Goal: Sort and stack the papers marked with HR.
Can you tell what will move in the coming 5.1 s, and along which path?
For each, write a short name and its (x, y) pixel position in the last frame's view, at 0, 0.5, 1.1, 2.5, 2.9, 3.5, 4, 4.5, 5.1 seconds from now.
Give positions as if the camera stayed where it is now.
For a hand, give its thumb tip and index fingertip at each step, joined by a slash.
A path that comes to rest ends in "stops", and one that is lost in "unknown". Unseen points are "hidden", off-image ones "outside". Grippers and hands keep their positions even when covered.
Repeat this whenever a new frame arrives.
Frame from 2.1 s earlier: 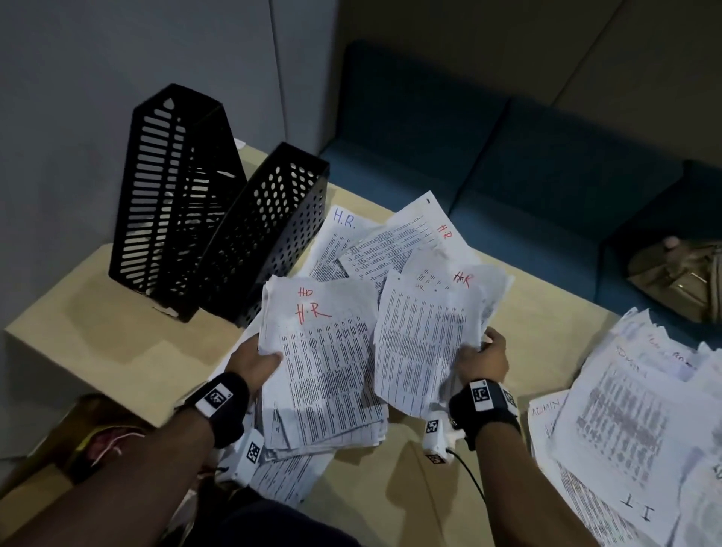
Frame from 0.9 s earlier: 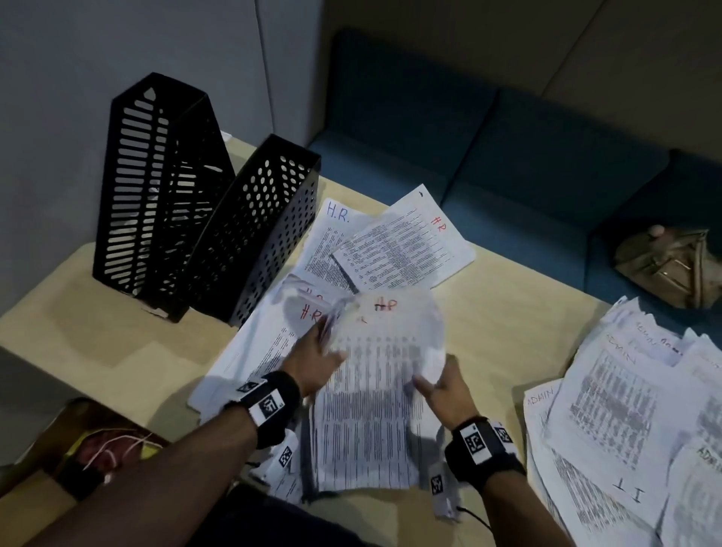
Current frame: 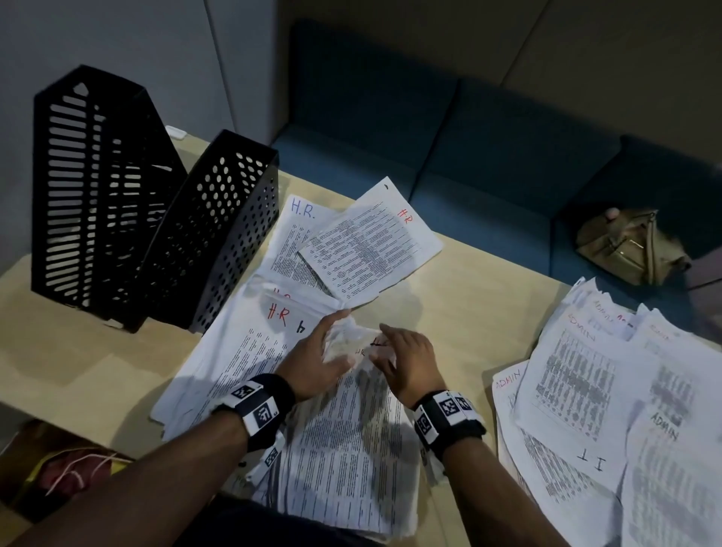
stack of HR papers: (352, 434) (366, 394) (412, 402) (393, 424) (397, 421) (400, 420) (399, 417) (400, 407) (415, 433)
sheets marked HR b: (239, 361) (239, 361) (286, 405) (398, 429) hidden hidden hidden hidden hidden
faintly printed sheet with small red HR mark: hidden hidden hidden (271, 361) (295, 380) (290, 389) (354, 243) (357, 288) (317, 324)
left hand: (353, 358)/(352, 315) (305, 328)/(297, 313) (273, 367)/(237, 336) (380, 365)/(369, 345) (289, 356)/(252, 332) (284, 356)/(252, 321) (322, 224)/(313, 229) (335, 260)/(330, 248) (301, 310)/(276, 262)
right hand: (370, 353)/(379, 328) (407, 376)/(412, 365) (460, 391)/(464, 394) (439, 396)/(453, 397) (439, 397)/(456, 399) (437, 397)/(457, 396) (437, 399)/(455, 398) (437, 399)/(455, 398) (449, 412)/(466, 409)

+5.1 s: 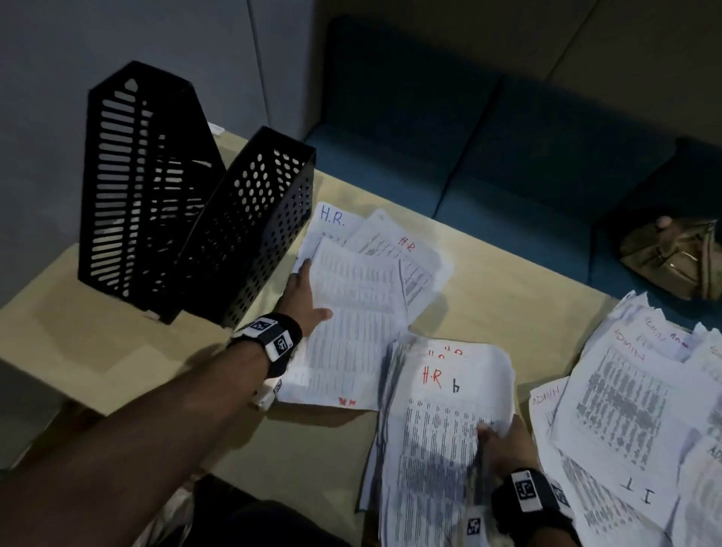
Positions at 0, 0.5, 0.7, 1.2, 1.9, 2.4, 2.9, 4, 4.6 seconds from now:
stack of HR papers: (442, 445) (452, 461) (451, 464) (448, 461) (446, 453) stops
faintly printed sheet with small red HR mark: (347, 327) (341, 323) (342, 320) (349, 318) (347, 308) (425, 264) (399, 286) (396, 275) (402, 279)
left hand: (330, 311)/(308, 261) (342, 372)/(391, 365) (372, 367)/(401, 366) (403, 371)/(414, 366) (397, 343)/(421, 338) (400, 215)/(390, 209) (371, 287)/(330, 253) (382, 300)/(333, 285) (376, 280)/(361, 281)
right hand: (480, 426)/(498, 424) (490, 438)/(509, 433) (494, 441)/(514, 437) (487, 439)/(512, 436) (491, 443)/(509, 442) (490, 443)/(509, 439) (490, 442)/(511, 440) stops

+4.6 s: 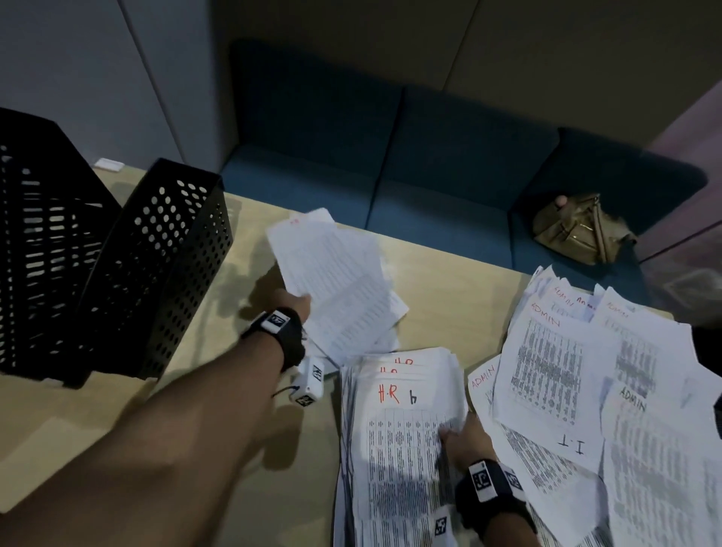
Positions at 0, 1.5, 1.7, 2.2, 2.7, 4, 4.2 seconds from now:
stack of HR papers: (402, 453) (353, 430) (355, 431) (350, 433) (345, 433) (382, 321) (381, 318)
left hand: (309, 296)/(296, 300) (388, 338)/(381, 296) (426, 352)/(389, 307) (416, 342)/(403, 310) (326, 323)/(321, 323) (337, 286)/(307, 256) (346, 319)/(311, 258)
right hand: (441, 427)/(457, 425) (396, 388)/(422, 356) (394, 393)/(419, 353) (393, 382)/(402, 347) (408, 381)/(410, 357) (416, 304)/(430, 287) (403, 322)/(418, 286)

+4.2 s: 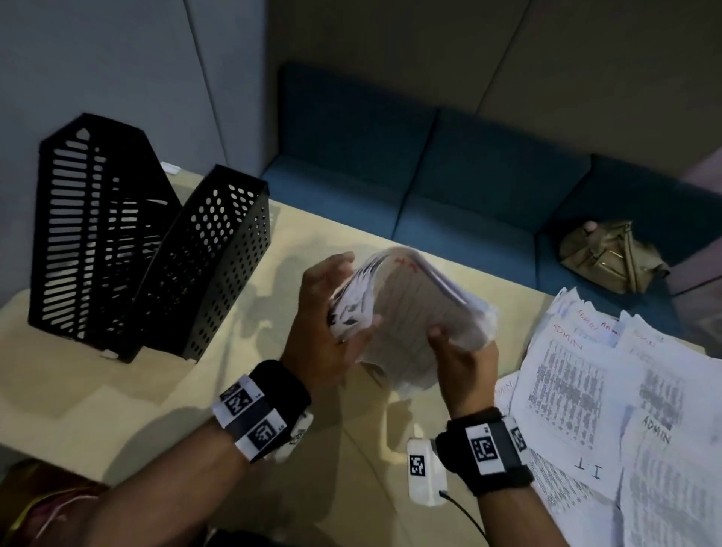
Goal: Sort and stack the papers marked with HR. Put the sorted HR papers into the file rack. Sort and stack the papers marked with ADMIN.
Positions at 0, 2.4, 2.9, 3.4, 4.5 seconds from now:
stack of HR papers: (408, 316) hidden hidden (180, 223) hidden

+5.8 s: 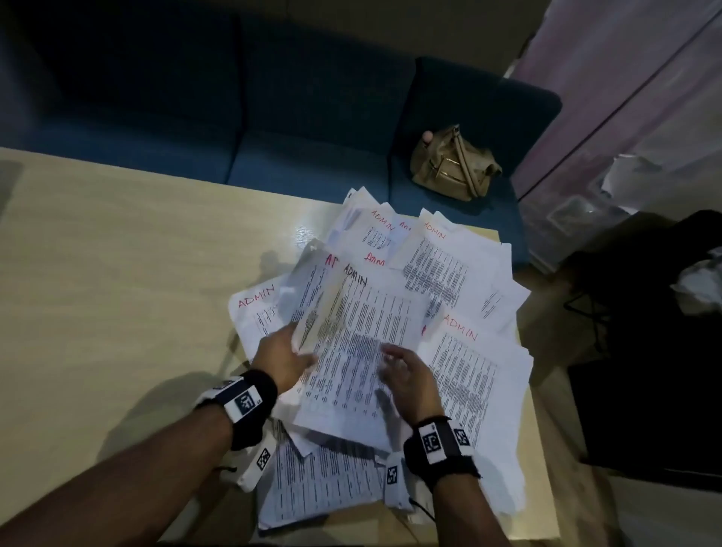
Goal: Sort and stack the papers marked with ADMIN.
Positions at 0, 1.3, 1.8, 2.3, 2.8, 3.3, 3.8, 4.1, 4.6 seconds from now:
stack of ADMIN papers: (355, 355) (285, 352) (281, 353) (278, 355) (274, 356) (264, 387) (252, 430) (262, 435) (232, 410)
sheet marked ADMIN and IT: (476, 400) (485, 366) (419, 362) (350, 357) (279, 352) hidden hidden hidden hidden
sheet with red ADMIN heading: hidden (335, 307) (335, 307) (335, 307) (335, 307) (335, 307) (310, 294) (326, 306) (356, 314)
left hand: (320, 355)/(301, 323) (242, 346)/(229, 321) unknown
right hand: (385, 367)/(382, 347) (543, 355)/(543, 362) unknown

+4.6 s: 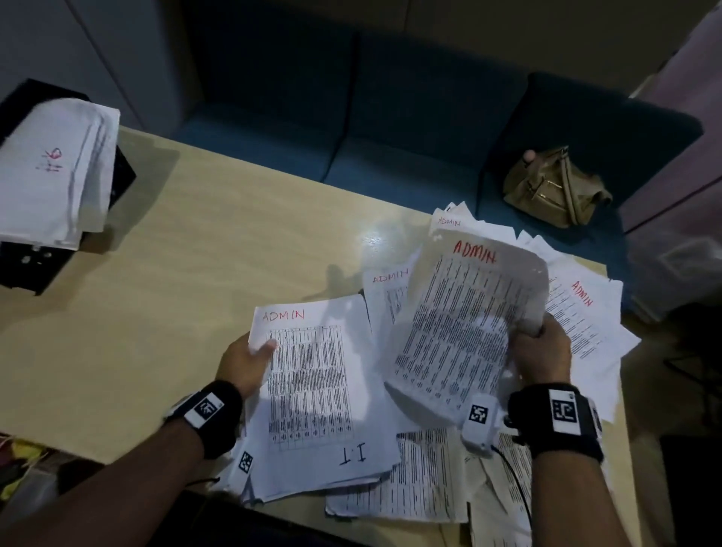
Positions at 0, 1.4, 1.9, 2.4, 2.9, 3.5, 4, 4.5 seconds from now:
stack of ADMIN papers: (316, 395) (349, 381) (346, 424) (340, 418) (335, 378) (330, 379) (330, 378) (332, 368)
sheet with red ADMIN heading: (465, 327) (358, 379) hidden hidden hidden hidden hidden hidden
sheet with red ADMIN heading: (538, 415) (538, 415) (538, 415) (526, 400) (525, 417) (494, 294) (470, 285) (478, 319)
sheet with faint red ADMIN heading: (483, 262) (483, 262) (483, 262) (483, 262) (483, 262) (462, 257) hidden hidden
left hand: (274, 340)/(269, 335) (316, 345)/(307, 329) (339, 353)/(337, 329) (320, 346)/(330, 335) (315, 335)/(307, 327) (314, 332)/(307, 325) (312, 333)/(307, 326) (294, 312)/(295, 319)
right hand: (520, 326)/(519, 322) (390, 351)/(410, 333) (346, 345)/(358, 306) (527, 395)/(567, 391) (549, 410)/(570, 407) (505, 283)/(532, 306) (518, 298)/(518, 292) (538, 330)/(550, 320)

